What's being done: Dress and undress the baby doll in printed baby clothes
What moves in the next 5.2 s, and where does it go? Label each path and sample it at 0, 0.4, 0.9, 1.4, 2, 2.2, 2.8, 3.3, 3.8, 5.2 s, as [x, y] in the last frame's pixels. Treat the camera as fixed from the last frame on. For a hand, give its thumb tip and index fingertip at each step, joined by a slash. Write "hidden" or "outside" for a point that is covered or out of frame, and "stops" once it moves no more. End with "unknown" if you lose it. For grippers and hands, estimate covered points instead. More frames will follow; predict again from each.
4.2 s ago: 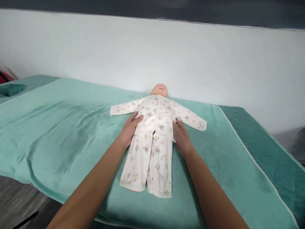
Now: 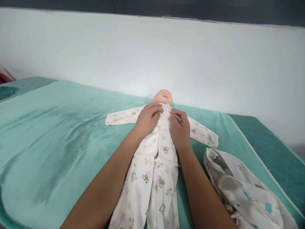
left hand: [157, 113]/[165, 113] [161, 117]/[166, 117] [160, 119]/[165, 118] [160, 119]/[167, 117] [160, 122]/[166, 118] [161, 121]/[166, 118] [162, 120]/[168, 117] [163, 118]/[166, 118] [163, 119]/[165, 119] [159, 122]/[161, 121]
right hand: [171, 116]/[170, 112] [167, 126]/[165, 121] [168, 119]/[166, 118] [168, 120]/[167, 120] [168, 121]/[166, 122] [168, 121]/[166, 121] [169, 120]/[168, 119] [168, 120]/[167, 119] [170, 120]/[168, 119] [169, 123]/[165, 121]

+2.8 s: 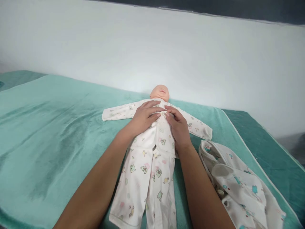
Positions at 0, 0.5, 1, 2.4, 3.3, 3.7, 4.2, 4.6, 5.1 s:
left hand: [159, 113]/[165, 111] [161, 112]/[164, 111] [160, 112]/[162, 113] [157, 116]/[159, 114] [158, 114]/[162, 112] [160, 115]/[159, 119] [159, 125]/[158, 125] [158, 124]/[158, 125] [158, 125]/[155, 128]
right hand: [166, 113]/[165, 113] [166, 113]/[165, 113] [168, 113]/[165, 112] [166, 116]/[163, 115] [169, 117]/[161, 118] [172, 118]/[170, 117] [165, 117]/[163, 122] [163, 118]/[161, 127] [160, 123]/[158, 129]

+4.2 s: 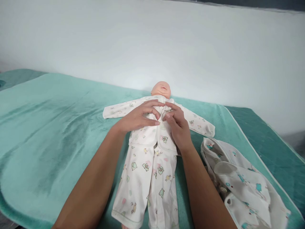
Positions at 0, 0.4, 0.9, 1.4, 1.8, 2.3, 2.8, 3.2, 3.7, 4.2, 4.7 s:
bear-print baby shirt: [159, 125] [159, 126] [158, 126] [159, 125] [159, 125] [159, 126] [144, 131] [183, 125] [198, 126] [135, 118] [136, 122]
left hand: [160, 123]/[159, 122] [160, 122]/[159, 123] [159, 122]/[157, 125] [161, 121]/[162, 116] [162, 125]/[164, 119] [158, 123]/[159, 123] [150, 110]/[146, 110] [124, 103]/[124, 100] [140, 106]/[145, 99] [129, 103]/[132, 99] [123, 103]/[127, 100]
right hand: [166, 114]/[164, 119] [164, 116]/[162, 124] [161, 120]/[159, 126] [164, 116]/[164, 113] [166, 114]/[164, 115] [162, 115]/[164, 119] [171, 116]/[172, 110] [192, 116]/[193, 109] [177, 111]/[171, 103] [163, 100]/[159, 94] [149, 108]/[143, 102]

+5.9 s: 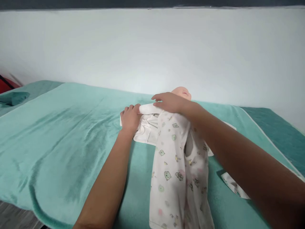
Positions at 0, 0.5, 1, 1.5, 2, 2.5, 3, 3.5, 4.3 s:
baby doll: [181, 95] [180, 96] [179, 97] [173, 95] [153, 89] [163, 98] [166, 105] stops
bear-print baby shirt: [148, 129] [205, 132] [207, 140] [203, 135] [195, 134] [199, 138] [214, 140] stops
bear-print baby pants: [178, 165] [178, 165] [178, 165] [178, 165] [178, 165] [178, 165] [178, 165] [171, 175] [169, 184]
left hand: [141, 113]/[140, 106] [141, 115]/[143, 102] [202, 118]/[202, 118] [196, 117]/[196, 113] [179, 109]/[183, 102] [191, 118]/[192, 111] [166, 109]/[164, 106] [171, 116]/[164, 122] [151, 148]/[145, 151]
right hand: [156, 103]/[153, 100] [206, 120]/[203, 110] [203, 116]/[201, 110] [209, 117]/[203, 112] [210, 118]/[207, 112] [223, 114]/[226, 109] [182, 115]/[181, 112] [174, 119]/[179, 119] [188, 147]/[193, 151]

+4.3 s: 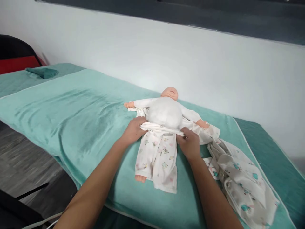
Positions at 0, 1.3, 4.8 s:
baby doll: [165, 111] [165, 111] [123, 89]
bear-print baby pants: [158, 153] [163, 159] [138, 139]
left hand: [150, 126]/[144, 128] [153, 182]/[158, 151] [110, 86]/[112, 89]
right hand: [178, 133]/[181, 136] [161, 178]/[174, 156] [129, 75]/[132, 76]

